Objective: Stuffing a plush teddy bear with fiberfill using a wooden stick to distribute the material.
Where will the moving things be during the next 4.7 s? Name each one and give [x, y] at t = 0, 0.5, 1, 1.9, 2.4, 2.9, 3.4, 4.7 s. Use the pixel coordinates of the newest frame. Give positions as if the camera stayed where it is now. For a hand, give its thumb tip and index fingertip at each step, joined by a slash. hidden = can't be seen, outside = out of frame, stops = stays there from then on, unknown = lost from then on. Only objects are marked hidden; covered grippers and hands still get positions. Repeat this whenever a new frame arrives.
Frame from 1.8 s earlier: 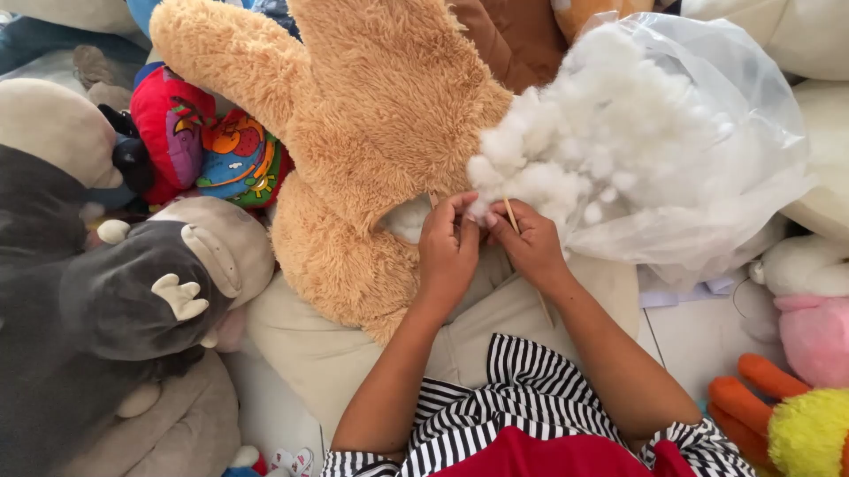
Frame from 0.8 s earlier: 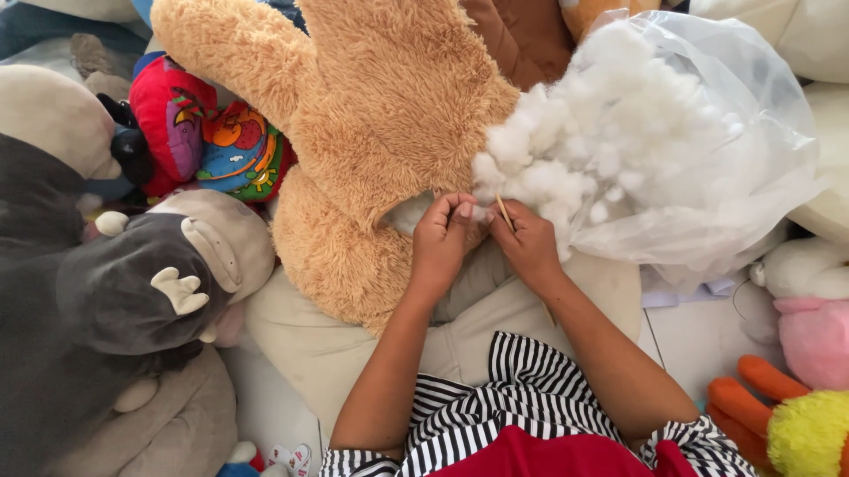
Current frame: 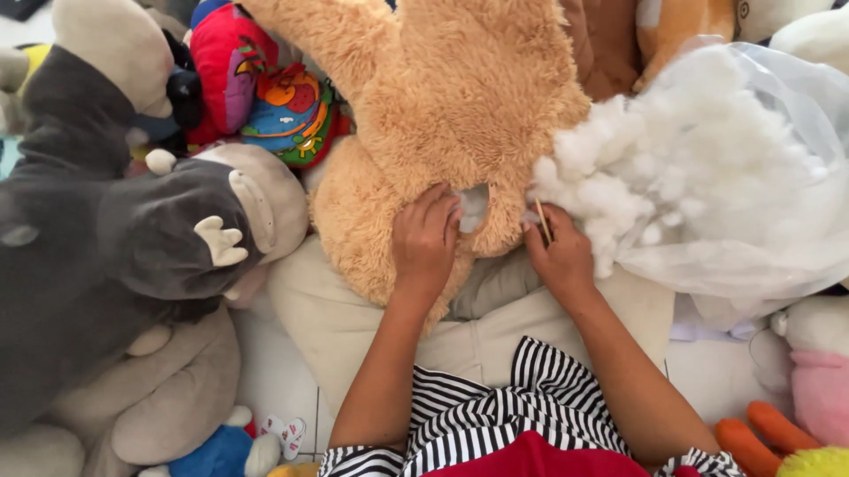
thin wooden stick: [553, 249] [589, 262] [533, 257] [479, 238] [494, 235] [507, 243] [497, 242] [486, 242]
left hand: [463, 210]/[456, 198] [432, 212]/[432, 188] [445, 213]/[432, 179] stops
right hand: [527, 224]/[536, 205] [604, 251]/[579, 221] [534, 286]/[527, 256] [477, 249]/[472, 239] [497, 253]/[490, 242] [519, 260]/[504, 248] [504, 258]/[494, 248] [493, 263]/[484, 251]

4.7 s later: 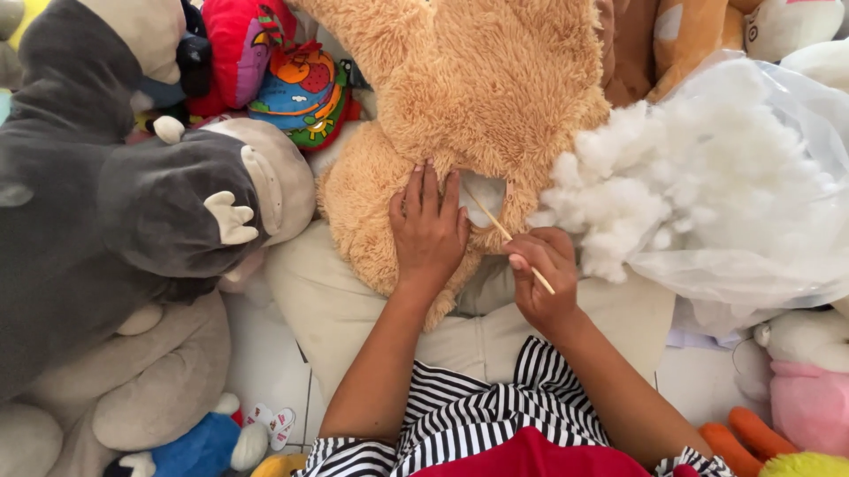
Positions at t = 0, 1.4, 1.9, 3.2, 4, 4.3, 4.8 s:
thin wooden stick: [507, 237] [498, 232] [500, 238] [567, 269] [568, 279] [564, 277] [558, 272]
small white fiberfill tuft: hidden hidden hidden hidden [539, 224] [543, 229] [501, 205]
left hand: [466, 208]/[455, 172] [466, 207]/[454, 172] [467, 208]/[453, 173] [549, 219]/[540, 216] [541, 226]/[531, 222] [546, 230]/[538, 227] [501, 214]/[498, 195]
right hand: [514, 259]/[502, 247] [501, 248]/[493, 239] [502, 255]/[496, 248] [546, 238]/[551, 216] [546, 230]/[550, 215] [539, 233]/[537, 223] [538, 230]/[539, 221]

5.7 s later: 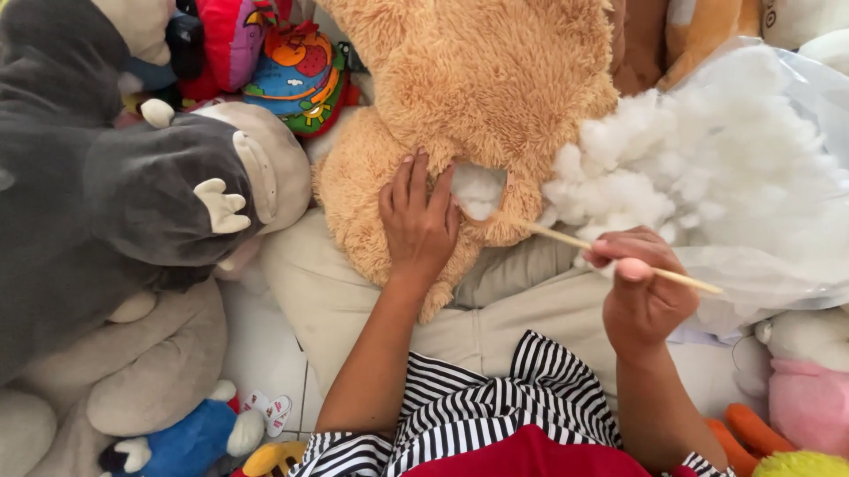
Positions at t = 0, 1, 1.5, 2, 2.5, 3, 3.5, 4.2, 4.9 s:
thin wooden stick: [608, 252] [528, 228] [537, 226] [531, 212] [545, 216] [495, 219] [501, 218] [529, 222] [490, 233]
right hand: [630, 267]/[600, 249] [529, 246]/[518, 227] [542, 240]/[525, 226] [536, 223]/[522, 207] [553, 222]/[536, 211] [494, 231]/[487, 219] [501, 229]/[493, 222] [530, 230]/[515, 220] [483, 246]/[479, 235]

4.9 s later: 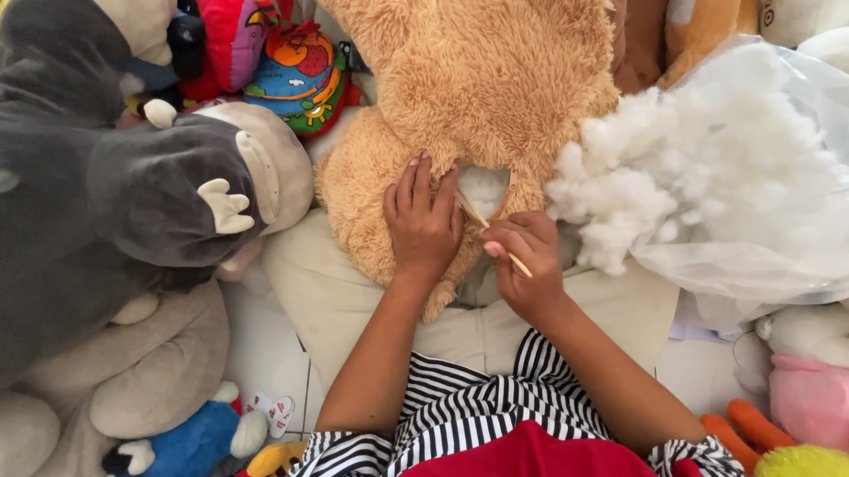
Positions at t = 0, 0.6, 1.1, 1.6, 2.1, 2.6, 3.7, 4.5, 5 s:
thin wooden stick: [492, 232] [497, 221] [508, 216] [517, 216] [514, 225] [508, 235] [597, 216] [611, 216] [608, 216]
left hand: [456, 194]/[455, 168] [457, 195]/[454, 168] [457, 196]/[454, 168] [457, 197]/[455, 169] [459, 197]/[454, 168] [459, 195]/[455, 169] [552, 212]/[557, 184] [562, 177]/[580, 155] [570, 184]/[584, 176]
right hand: [486, 244]/[481, 234] [499, 235]/[491, 231] [511, 230]/[503, 226] [510, 225]/[509, 221] [514, 240]/[509, 238] [503, 249]/[499, 246] [565, 183]/[584, 170] [596, 187]/[594, 182] [588, 190]/[584, 187]

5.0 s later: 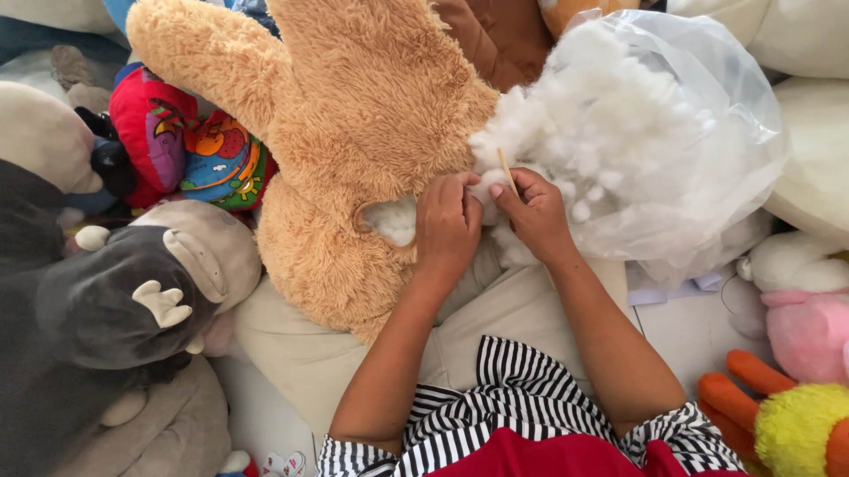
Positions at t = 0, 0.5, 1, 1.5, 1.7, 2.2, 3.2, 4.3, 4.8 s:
thin wooden stick: [521, 209] [521, 212] [522, 209] [531, 216] [526, 218] [524, 220] [529, 222] [533, 244] [500, 262]
small white fiberfill tuft: [486, 187] [486, 187] [446, 172] [490, 183] [486, 192] [493, 192] [499, 193] [482, 207] [456, 225]
left hand: [467, 192]/[476, 181] [476, 189]/[475, 178] [425, 175]/[425, 159] [482, 195]/[480, 162] [486, 199]/[479, 169] [482, 199]/[481, 177] [494, 201]/[484, 169] [479, 211]/[467, 195] [459, 233]/[451, 221]
right hand: [495, 190]/[492, 188] [495, 193]/[494, 189] [504, 180]/[502, 189] [505, 188]/[504, 183] [498, 192]/[499, 186] [498, 187]/[496, 191] [509, 191]/[507, 191] [493, 226]/[511, 218] [467, 241]/[462, 222]

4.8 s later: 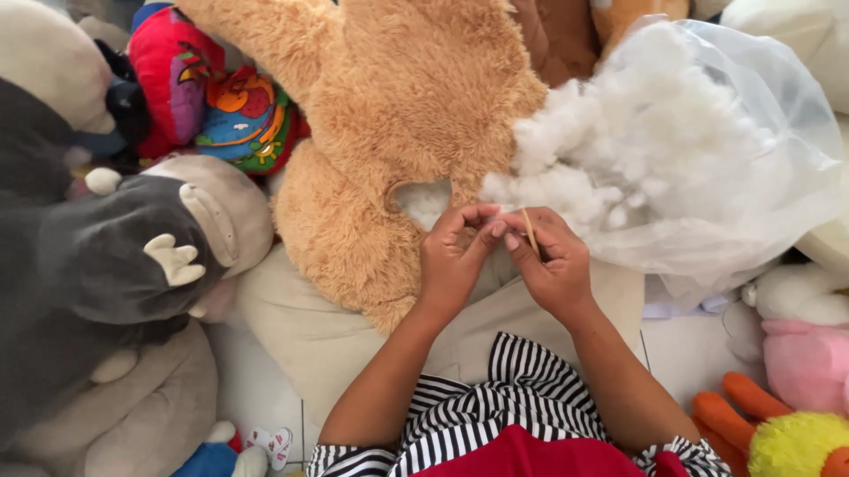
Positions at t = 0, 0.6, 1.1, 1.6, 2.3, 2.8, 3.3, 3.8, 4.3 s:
thin wooden stick: [540, 260] [534, 244] [465, 251] [429, 230] [432, 229] [437, 223] [443, 238] [434, 228] [431, 235]
small white fiberfill tuft: [499, 216] [413, 207] hidden hidden hidden hidden hidden hidden hidden
left hand: [503, 224]/[495, 212] [404, 210]/[401, 201] [406, 208]/[393, 195] [404, 206]/[394, 196] [404, 207]/[392, 195] [405, 204]/[390, 193] [402, 206]/[390, 194] stops
right hand: [507, 234]/[505, 214] [522, 234]/[510, 218] [466, 273]/[464, 251] [429, 243]/[425, 229] [423, 235]/[421, 223] [431, 236]/[429, 224] [441, 255]/[437, 237] [430, 242]/[424, 226] [432, 244]/[424, 234]

